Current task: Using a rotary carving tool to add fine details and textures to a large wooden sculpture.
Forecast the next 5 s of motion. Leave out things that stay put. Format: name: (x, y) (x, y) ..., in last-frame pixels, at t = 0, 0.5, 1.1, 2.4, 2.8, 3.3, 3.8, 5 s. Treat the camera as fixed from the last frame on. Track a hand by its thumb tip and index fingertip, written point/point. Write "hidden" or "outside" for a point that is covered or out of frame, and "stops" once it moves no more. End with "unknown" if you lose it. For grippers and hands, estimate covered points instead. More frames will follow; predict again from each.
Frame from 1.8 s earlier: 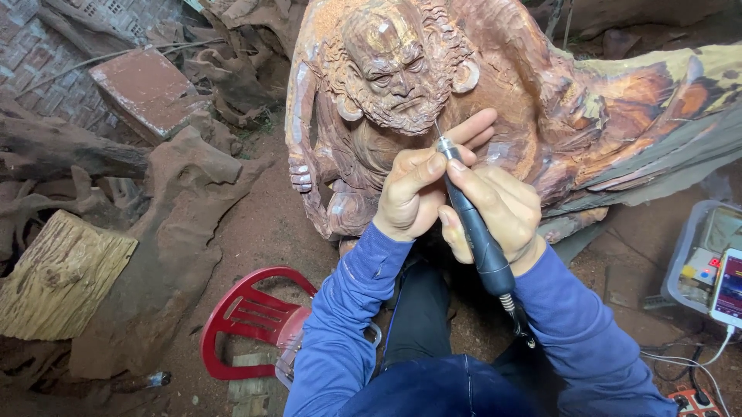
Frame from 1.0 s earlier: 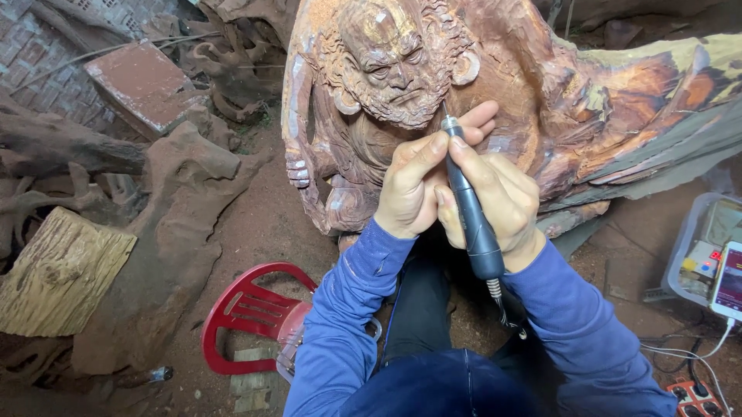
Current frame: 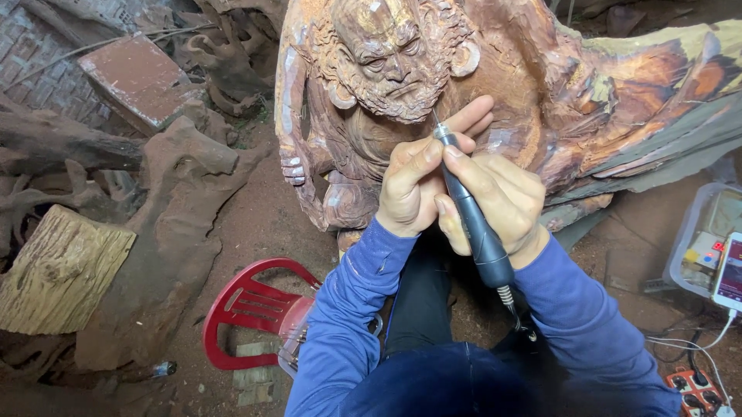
left hand: (438, 145)/(475, 144) (437, 154)/(473, 151) (433, 161)/(471, 157) (434, 161)/(474, 157) (423, 170)/(465, 165) (426, 169)/(466, 165) (420, 169)/(462, 165) (415, 159)/(455, 150)
right hand: (442, 198)/(442, 153) (442, 207)/(439, 162) (440, 209)/(437, 168) (440, 208)/(438, 164) (437, 211)/(430, 171) (437, 211)/(432, 172) (436, 212)/(429, 170) (428, 204)/(418, 162)

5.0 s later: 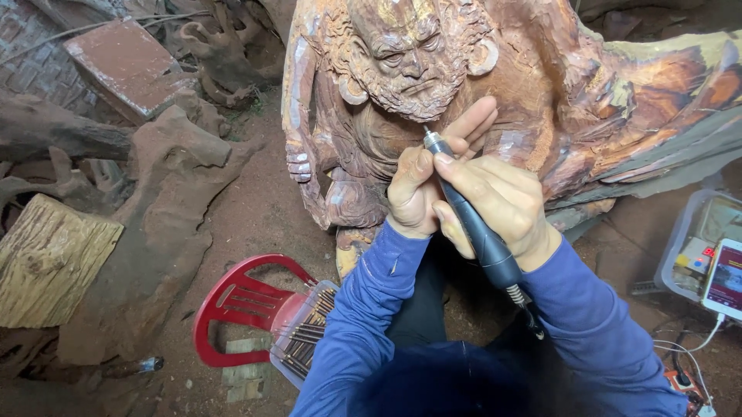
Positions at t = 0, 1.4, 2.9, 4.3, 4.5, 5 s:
black handheld rotary carving tool: (471, 219) (455, 218) (475, 227) (488, 219) stops
left hand: (426, 155)/(468, 146) (429, 162)/(458, 160) (442, 169)/(475, 164) (451, 155)/(488, 153) (448, 154)/(486, 151) (447, 151)/(485, 146)
right hand: (440, 202)/(431, 158) (430, 211)/(434, 166) (450, 213)/(453, 174) (467, 201)/(468, 159) (468, 197)/(469, 155) (465, 194)/(470, 151)

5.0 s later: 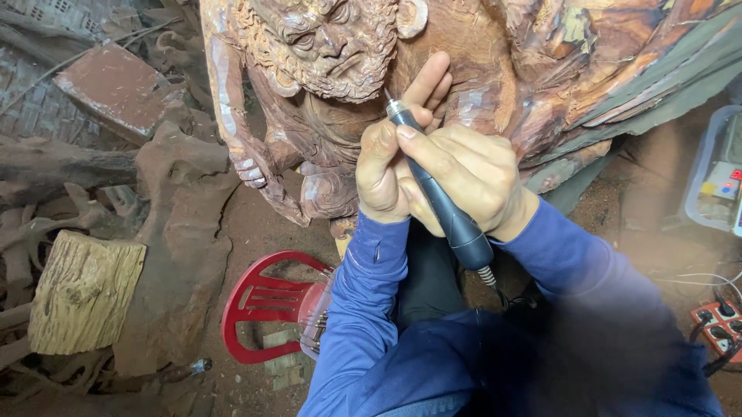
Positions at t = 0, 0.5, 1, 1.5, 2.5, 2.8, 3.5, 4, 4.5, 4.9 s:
black handheld rotary carving tool: (438, 193) (436, 193) (434, 190) (437, 193) (436, 193) (435, 184) (437, 180) (443, 170) (450, 220) (409, 205)
left hand: (391, 131)/(428, 120) (393, 128)/(430, 118) (395, 124)/(433, 112) (395, 127)/(434, 115) (398, 120)/(437, 109) (399, 111)/(438, 98) (397, 104)/(442, 91) (405, 93)/(449, 80) (397, 155)/(431, 139) (363, 149)/(393, 134)
right hand: (406, 178)/(403, 131) (406, 173)/(402, 129) (403, 162)/(405, 124) (408, 172)/(407, 128) (403, 171)/(406, 124) (401, 165)/(407, 119) (403, 161)/(413, 112) (411, 151)/(424, 100) (403, 218)/(395, 169) (375, 197)/(365, 155)

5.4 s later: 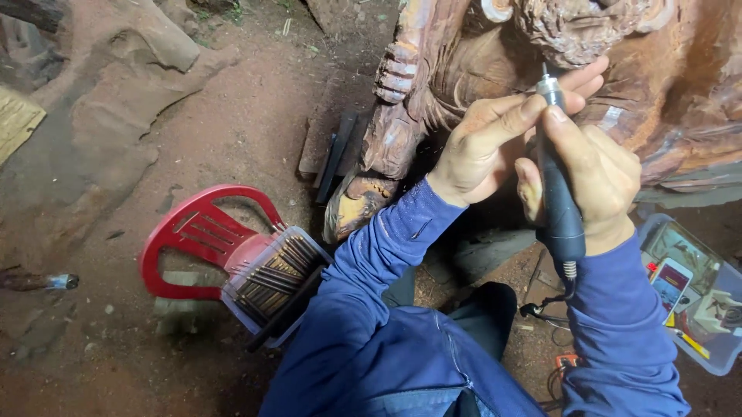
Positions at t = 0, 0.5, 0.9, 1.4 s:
black handheld rotary carving tool: (558, 181) (546, 171) (541, 170) (488, 250)
left hand: (536, 106)/(580, 107) (526, 92)/(576, 91) (517, 83)/(552, 88) (476, 177)/(498, 185)
right hand: (526, 160)/(553, 108) (505, 155)/(531, 96) (506, 151)/(530, 97) (453, 240)/(465, 194)

